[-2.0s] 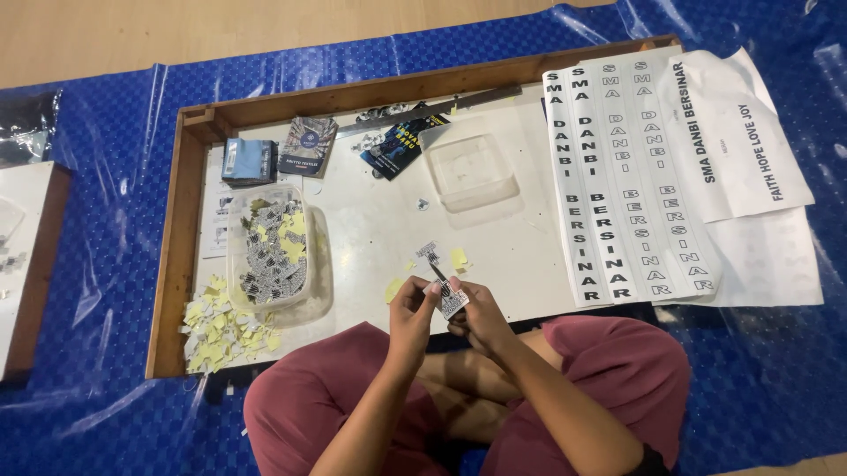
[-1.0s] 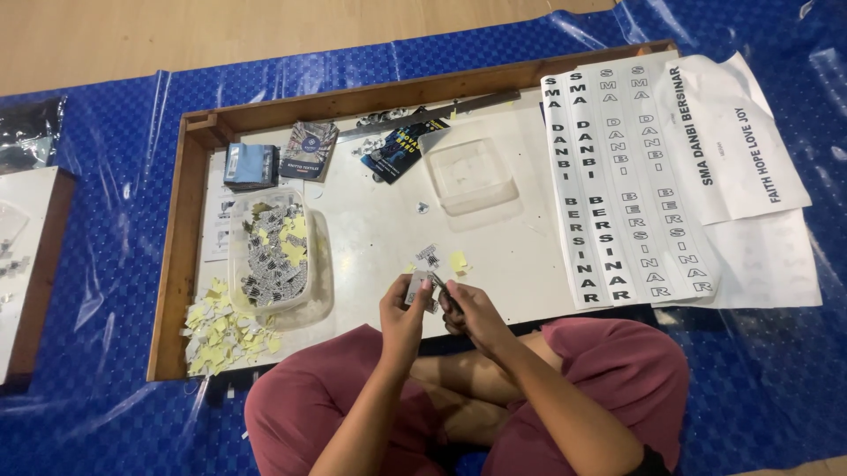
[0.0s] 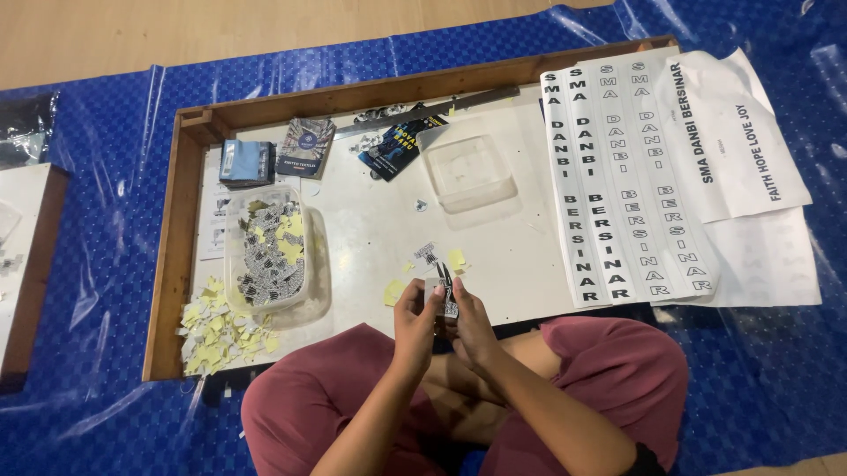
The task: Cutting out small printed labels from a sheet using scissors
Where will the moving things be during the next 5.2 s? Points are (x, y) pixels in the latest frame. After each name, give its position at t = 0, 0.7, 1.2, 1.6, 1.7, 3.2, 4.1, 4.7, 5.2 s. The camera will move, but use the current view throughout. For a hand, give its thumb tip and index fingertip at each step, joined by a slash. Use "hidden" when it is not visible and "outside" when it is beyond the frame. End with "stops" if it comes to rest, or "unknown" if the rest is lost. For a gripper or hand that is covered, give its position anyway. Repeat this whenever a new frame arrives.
small printed label piece: (439, 296) (438, 298) (414, 290) (412, 291) (412, 292) (421, 280) stops
left hand: (441, 289)/(439, 298) (437, 286)/(435, 297) (432, 288)/(426, 293) (433, 290)/(425, 295) (434, 290)/(426, 295) (437, 282)/(432, 283) (433, 289)/(428, 285) (430, 299)/(421, 301) (435, 297)/(428, 300)
right hand: (452, 271)/(439, 298) (451, 273)/(443, 301) (443, 278)/(452, 306) (442, 279)/(452, 306) (441, 279)/(452, 305) (456, 273)/(450, 302) (444, 277)/(450, 304) (440, 287)/(457, 312) (437, 285)/(455, 311)

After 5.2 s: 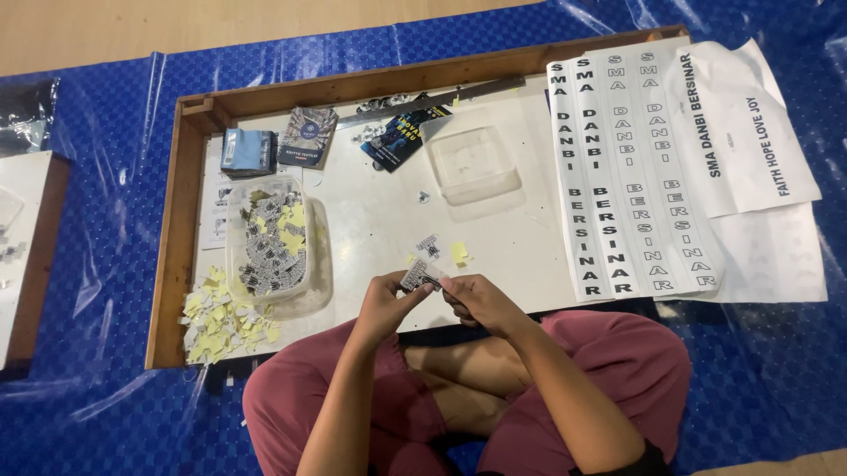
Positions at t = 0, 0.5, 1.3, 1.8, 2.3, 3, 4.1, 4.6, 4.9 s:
small black scissors: (442, 283) (441, 277) (444, 269) (462, 259) (473, 245) (455, 262) (436, 273) stops
small printed label piece: (421, 276) (421, 277) (428, 275) (432, 270) (440, 255) (425, 257) (414, 258) (417, 264) (417, 266)
left hand: (438, 289)/(430, 292) (442, 280)/(435, 278) (440, 281)/(435, 286) (442, 274)/(439, 281) (445, 260)/(437, 276) (422, 264)/(421, 257) (424, 268)/(421, 277) (432, 272)/(429, 282) (430, 272)/(425, 289)
right hand: (440, 277)/(458, 304) (444, 267)/(455, 296) (451, 264)/(458, 292) (469, 248)/(464, 277) (460, 250)/(458, 263) (442, 268)/(441, 270) (442, 263)/(434, 292) stops

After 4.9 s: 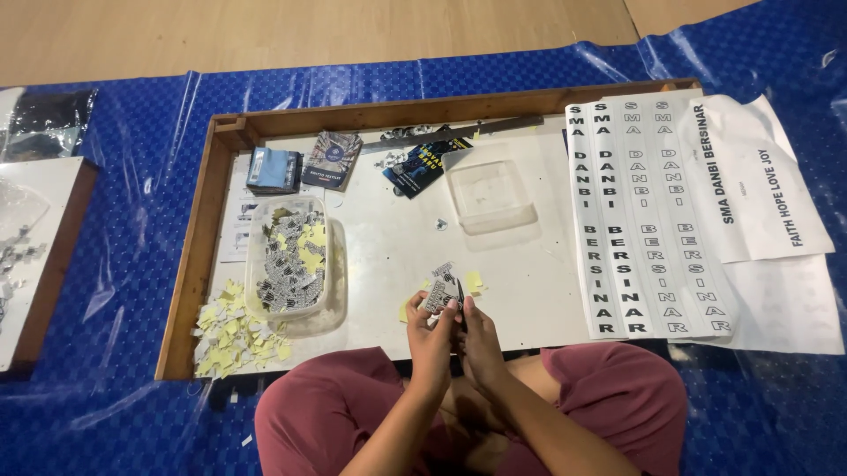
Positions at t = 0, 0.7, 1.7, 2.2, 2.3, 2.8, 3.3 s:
left hand: (454, 301)/(447, 318) (452, 299)/(451, 319) (454, 298)/(452, 312) (451, 299)/(448, 309) (450, 299)/(446, 309) (448, 298)/(444, 305) (448, 297)/(445, 298)

